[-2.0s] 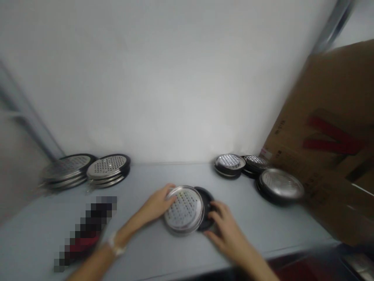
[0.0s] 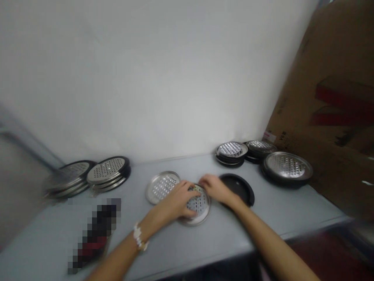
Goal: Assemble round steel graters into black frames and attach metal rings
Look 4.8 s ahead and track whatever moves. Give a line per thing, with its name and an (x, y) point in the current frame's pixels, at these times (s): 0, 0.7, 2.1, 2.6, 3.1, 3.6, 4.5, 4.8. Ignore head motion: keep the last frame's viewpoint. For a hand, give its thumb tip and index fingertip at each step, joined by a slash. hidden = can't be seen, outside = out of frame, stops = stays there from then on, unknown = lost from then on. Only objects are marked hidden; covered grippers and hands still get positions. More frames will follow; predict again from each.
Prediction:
left hand: (196, 214)/(203, 197) (186, 207)/(192, 198) (180, 208)/(185, 197) (178, 207)/(184, 194) (179, 210)/(185, 197) (180, 207)/(188, 198) (182, 214)/(192, 198) (185, 208)/(191, 197)

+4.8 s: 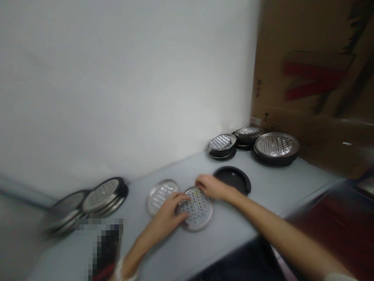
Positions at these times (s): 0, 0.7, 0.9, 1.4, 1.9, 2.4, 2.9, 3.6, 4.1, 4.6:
coarse steel grater disc: (162, 197) (162, 197) (162, 197) (162, 197) (162, 197) (162, 197) (163, 197) (155, 192) (187, 203) (191, 212)
left hand: (186, 213)/(190, 200) (185, 211)/(185, 198) (180, 206)/(183, 198) (184, 213)/(186, 200) (184, 214)/(188, 205) (187, 222)/(188, 208) (169, 210)/(171, 209) (145, 205)/(143, 204) (171, 212)/(175, 209) (174, 220)/(175, 211)
right hand: (201, 186)/(196, 188) (201, 186)/(196, 188) (201, 186)/(196, 188) (200, 186)/(196, 189) (199, 186)/(196, 188) (200, 186)/(196, 188) (195, 194)/(197, 191) (194, 189)/(197, 190) (194, 227)/(192, 182) (200, 245)/(195, 200)

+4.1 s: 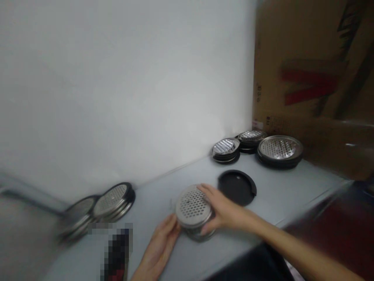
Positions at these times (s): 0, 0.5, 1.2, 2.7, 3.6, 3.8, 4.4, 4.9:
black round grater frame: (237, 188) (237, 188) (237, 188) (212, 214) (218, 226) (217, 206) (200, 198) (199, 204)
coarse steel grater disc: (194, 207) (197, 216) (199, 220) (204, 219) (209, 225) hidden hidden hidden
left hand: (179, 216)/(182, 213) (181, 224)/(182, 215) (195, 249)/(187, 216) (200, 245)/(192, 220) (211, 267)/(202, 215) (199, 222)/(207, 215) (165, 204)/(168, 202) (169, 204)/(169, 202)
right hand: (201, 231)/(198, 186) (208, 250)/(201, 204) (214, 245)/(203, 215) (221, 205)/(220, 204) (233, 244)/(223, 213) (216, 206)/(220, 200) (185, 183)/(192, 184) (198, 188)/(200, 184)

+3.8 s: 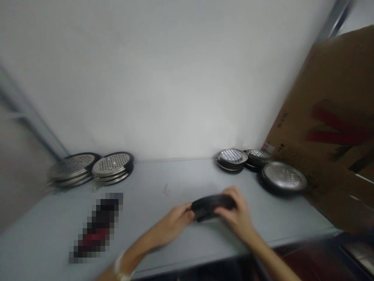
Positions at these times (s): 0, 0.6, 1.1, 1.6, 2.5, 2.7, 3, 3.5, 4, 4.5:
black round grater frame: (213, 207) (194, 194) (191, 199) stops
small metal ring: (167, 190) (167, 190) (167, 190) (194, 179) (196, 183) (196, 183) (191, 189) (193, 188) stops
left hand: (197, 214)/(202, 211) (160, 187)/(163, 187) (164, 189)/(165, 187) (196, 179)/(192, 178) (165, 195)/(167, 192) (166, 191)/(168, 190) (189, 191)/(190, 189) (197, 187)/(191, 187) (196, 188)/(192, 186) (195, 182)/(186, 183)
right hand: (214, 206)/(218, 202) (186, 175)/(191, 179) (196, 184)/(199, 182) (194, 182)/(192, 180) (196, 181)/(195, 183) (196, 183)/(195, 186) (194, 186)/(191, 191) (195, 187)/(192, 192) (195, 188)/(193, 193) (197, 188)/(194, 190)

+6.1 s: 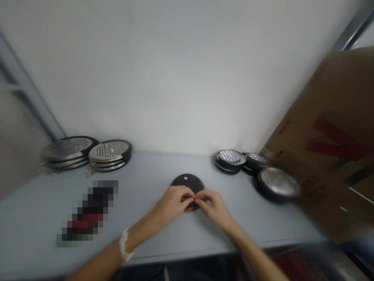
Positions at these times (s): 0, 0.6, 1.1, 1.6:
left hand: (193, 198)/(197, 201) (188, 203)/(192, 209) stops

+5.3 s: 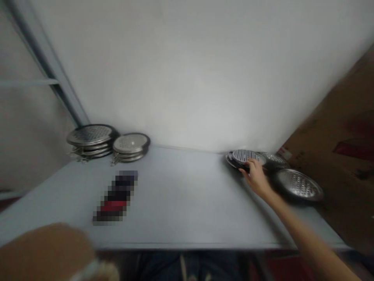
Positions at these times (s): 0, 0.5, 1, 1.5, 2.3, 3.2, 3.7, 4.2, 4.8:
black round grater frame: (243, 162) (245, 165) (226, 183) (205, 190) (197, 193) (202, 192) (207, 187) (226, 191) (223, 186)
slotted steel grater disc: (248, 156) (248, 160) (230, 176) (207, 183) (188, 183) (200, 181) (188, 177) (178, 173) (179, 171)
perforated steel grater disc: hidden hidden (238, 164) (238, 164) (226, 174) (243, 159) stops
steel grater disc: hidden hidden hidden hidden (192, 190) (198, 188) (188, 185) (177, 183) (180, 179)
right hand: (240, 169)/(242, 164) (240, 176)/(241, 170) (227, 200)/(225, 194) (204, 213)/(200, 205) (230, 188)/(229, 186) (245, 166)/(243, 166) (202, 217)/(205, 200) (231, 198)/(230, 197) (233, 190)/(226, 184)

